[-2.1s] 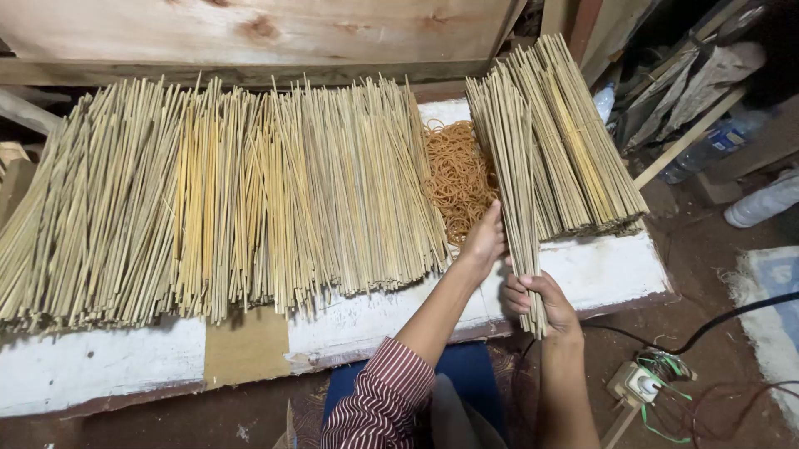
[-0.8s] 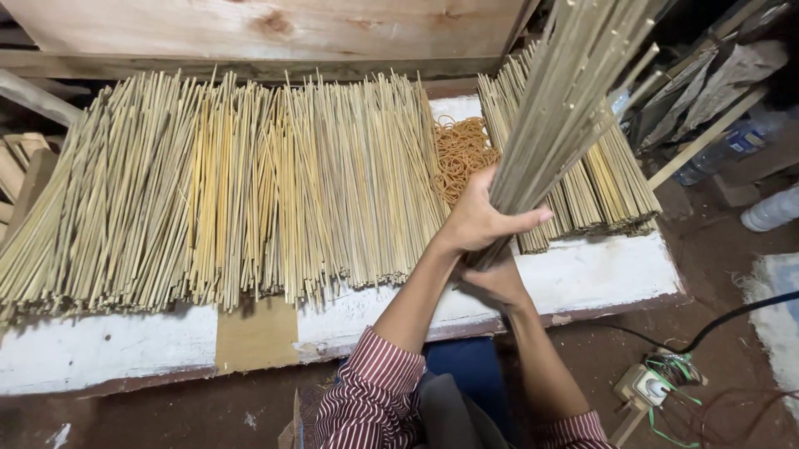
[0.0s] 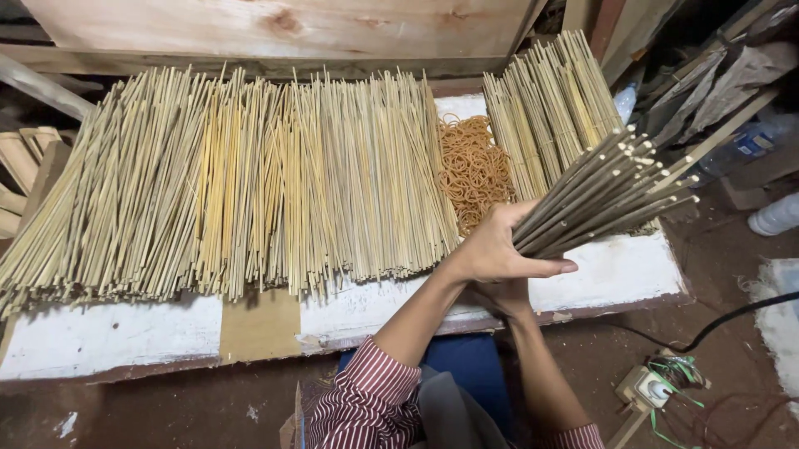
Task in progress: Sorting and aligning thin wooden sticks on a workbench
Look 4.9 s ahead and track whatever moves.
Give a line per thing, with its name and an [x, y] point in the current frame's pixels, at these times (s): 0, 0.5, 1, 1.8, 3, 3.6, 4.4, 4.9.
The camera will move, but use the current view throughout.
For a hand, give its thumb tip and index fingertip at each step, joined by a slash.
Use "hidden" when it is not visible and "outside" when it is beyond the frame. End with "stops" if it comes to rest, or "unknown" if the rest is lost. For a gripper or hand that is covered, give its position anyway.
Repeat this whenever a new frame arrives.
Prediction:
bundle of thin wooden sticks: [568, 212] [569, 213] [334, 288] [349, 287] [353, 297] [343, 290] [328, 317] [390, 247]
orange rubber band: hidden hidden [474, 274] hidden hidden [366, 258] [419, 271] [410, 274]
left hand: [574, 272]/[574, 228] [569, 267]/[562, 242] [430, 313]/[425, 236] [382, 283]/[380, 265] [388, 309]/[401, 263] [392, 271]/[359, 233] [372, 295]/[380, 284] [359, 255]/[366, 240]
right hand: [457, 279]/[471, 256] [467, 276]/[474, 261] [432, 253]/[425, 240] [488, 220]/[491, 220] [471, 282]/[457, 247] [517, 288]/[489, 343] [430, 313]/[414, 244] [388, 267]/[387, 238]

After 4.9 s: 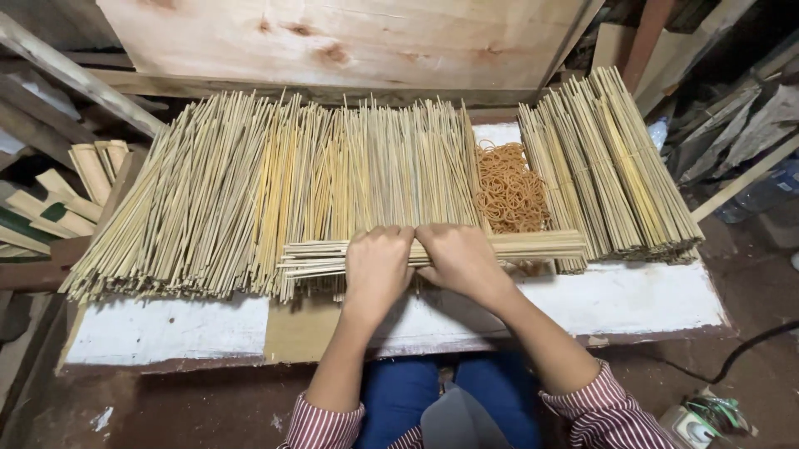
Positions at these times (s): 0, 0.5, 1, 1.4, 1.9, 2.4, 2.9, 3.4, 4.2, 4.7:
bundle of thin wooden sticks: [432, 252] [393, 169] [408, 234] [412, 233] [436, 244] [559, 152] [559, 158] [552, 172] stops
orange rubber band: [449, 278] [440, 279] [431, 281] [432, 275] hidden hidden hidden hidden hidden hidden
left hand: [400, 260]/[407, 246] [402, 206]/[331, 175] [417, 188]/[416, 192] [419, 189]/[420, 193] [475, 261]/[465, 260] [586, 218]/[554, 203] [605, 205]/[588, 212] [542, 257]/[552, 236] [370, 255]/[371, 236] [369, 251]/[372, 232]
right hand: [425, 273]/[426, 245] [455, 239]/[469, 224] [421, 332]/[426, 317] [415, 315]/[424, 308] [435, 328]/[439, 321] [571, 244]/[581, 225] [577, 233]/[579, 221] [533, 253]/[540, 242] [391, 240]/[390, 234] [397, 247]/[392, 233]

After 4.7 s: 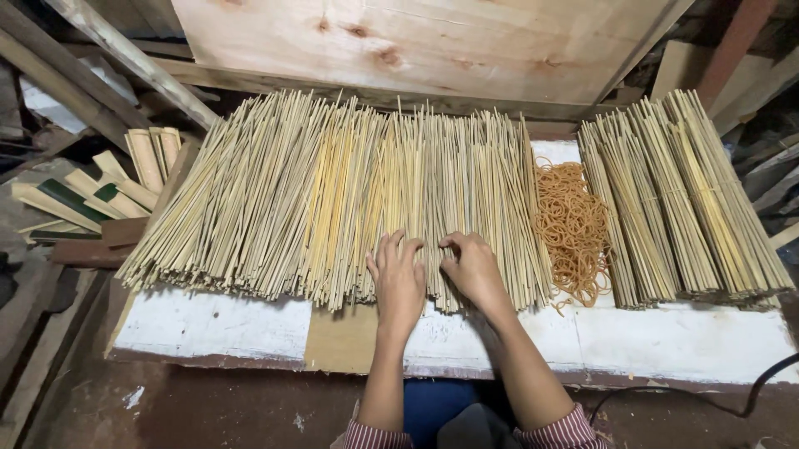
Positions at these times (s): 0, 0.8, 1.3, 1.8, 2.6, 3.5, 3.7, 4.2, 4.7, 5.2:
pair of thin wooden sticks: hidden [455, 172] [518, 170] [632, 237] [598, 253] stops
pair of thin wooden sticks: hidden hidden hidden hidden hidden [477, 216] [484, 217] [492, 208] [611, 214] [603, 261]
left hand: [420, 264]/[424, 245] [441, 263]/[442, 246] [483, 294]/[484, 287] [586, 349]/[584, 354] [486, 292]/[484, 285] [494, 299]/[484, 285] [488, 294]/[484, 284] [480, 292]/[479, 261] [579, 317]/[579, 305] [495, 278]/[489, 272]
right hand: [446, 261]/[442, 246] [446, 257]/[452, 233] [486, 253]/[491, 238] [582, 328]/[588, 300] [490, 277]/[496, 262] [494, 271]/[493, 259] [493, 272]/[497, 260] [493, 270]/[497, 252] [572, 291]/[581, 280] [508, 270]/[509, 263]

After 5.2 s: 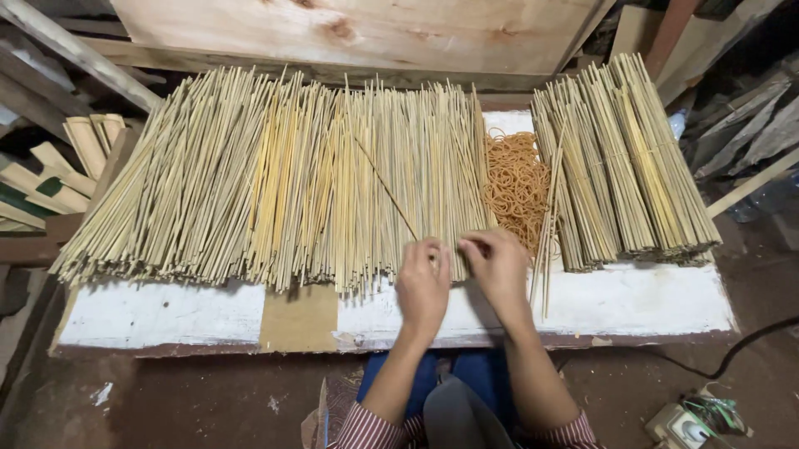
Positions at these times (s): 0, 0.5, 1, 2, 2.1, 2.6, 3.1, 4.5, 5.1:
pair of thin wooden sticks: hidden [415, 185] [536, 181] [547, 237] [547, 237] [547, 237] [547, 237] hidden hidden
pair of thin wooden sticks: hidden hidden hidden hidden hidden hidden [422, 196] [445, 169] [558, 205]
left hand: [445, 252]/[439, 246] [420, 255]/[406, 235] [517, 305]/[513, 277] [409, 261]/[413, 250] [410, 262]/[413, 250] [413, 265]/[411, 251] [418, 262]/[411, 265] [432, 229]/[427, 231] [541, 297]/[539, 255]
right hand: [459, 243]/[460, 236] [430, 233]/[431, 234] [519, 279]/[527, 260] [431, 247]/[436, 237] [433, 248]/[438, 237] [420, 243]/[424, 230] [433, 251]/[437, 234] [442, 240]/[446, 227] [538, 284]/[544, 271]

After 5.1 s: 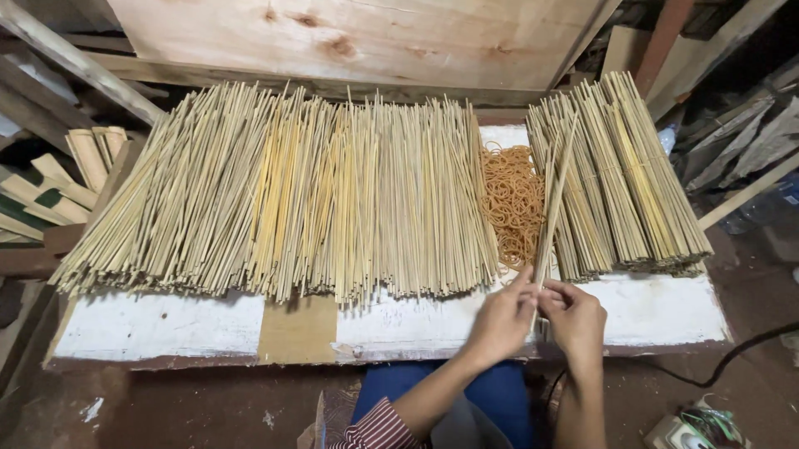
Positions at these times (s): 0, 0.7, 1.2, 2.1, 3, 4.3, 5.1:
pair of thin wooden sticks: hidden hidden hidden [430, 188] [545, 235] hidden hidden
pair of thin wooden sticks: hidden hidden hidden hidden hidden [549, 217] [547, 233]
left hand: [540, 310]/[537, 268] [432, 263]/[425, 253] [422, 263]/[421, 251] [436, 266]/[430, 253] [432, 259]/[429, 251] [519, 310]/[532, 277] [429, 257]/[424, 247]
right hand: [537, 296]/[542, 283] [442, 254]/[447, 240] [445, 249]/[447, 234] [432, 280]/[432, 257] [440, 264]/[446, 247] [540, 293]/[539, 281] [448, 265]/[454, 250]

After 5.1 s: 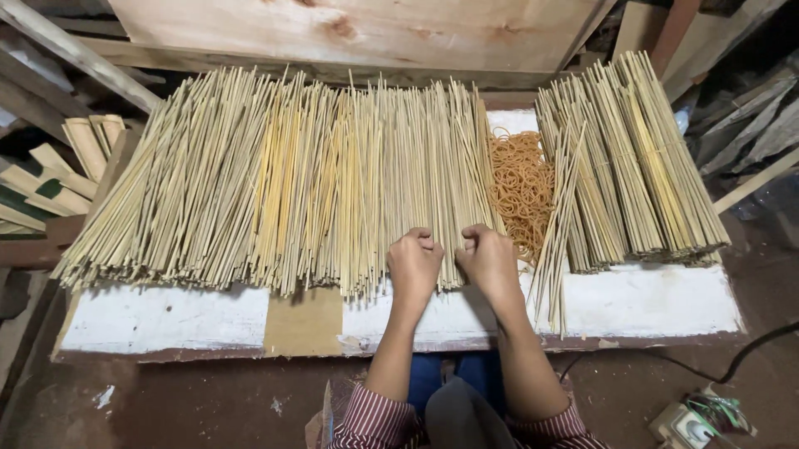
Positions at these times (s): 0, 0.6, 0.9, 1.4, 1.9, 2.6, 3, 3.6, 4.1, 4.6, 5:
pair of thin wooden sticks: hidden [452, 188] [440, 149] [589, 194] [570, 185] [563, 231] hidden hidden hidden hidden hidden
pair of thin wooden sticks: hidden hidden hidden hidden hidden hidden hidden [436, 172] [573, 168] [558, 222] [558, 222]
left hand: [437, 249]/[432, 239] [445, 247]/[449, 241] [448, 248]/[442, 228] [573, 304]/[583, 276] [529, 283]/[534, 281] [443, 278]/[446, 275] [444, 272]/[437, 254] [451, 269]/[437, 249] [552, 300]/[551, 272] [469, 252]/[467, 242] [456, 256]/[449, 243]
right hand: [457, 256]/[463, 241] [454, 259]/[465, 243] [460, 252]/[459, 238] [567, 292]/[572, 279] [547, 284]/[556, 268] [464, 254]/[464, 246] [450, 261]/[458, 239] [461, 260]/[457, 241] [550, 280]/[559, 261] [492, 256]/[492, 242] [460, 246]/[455, 240]

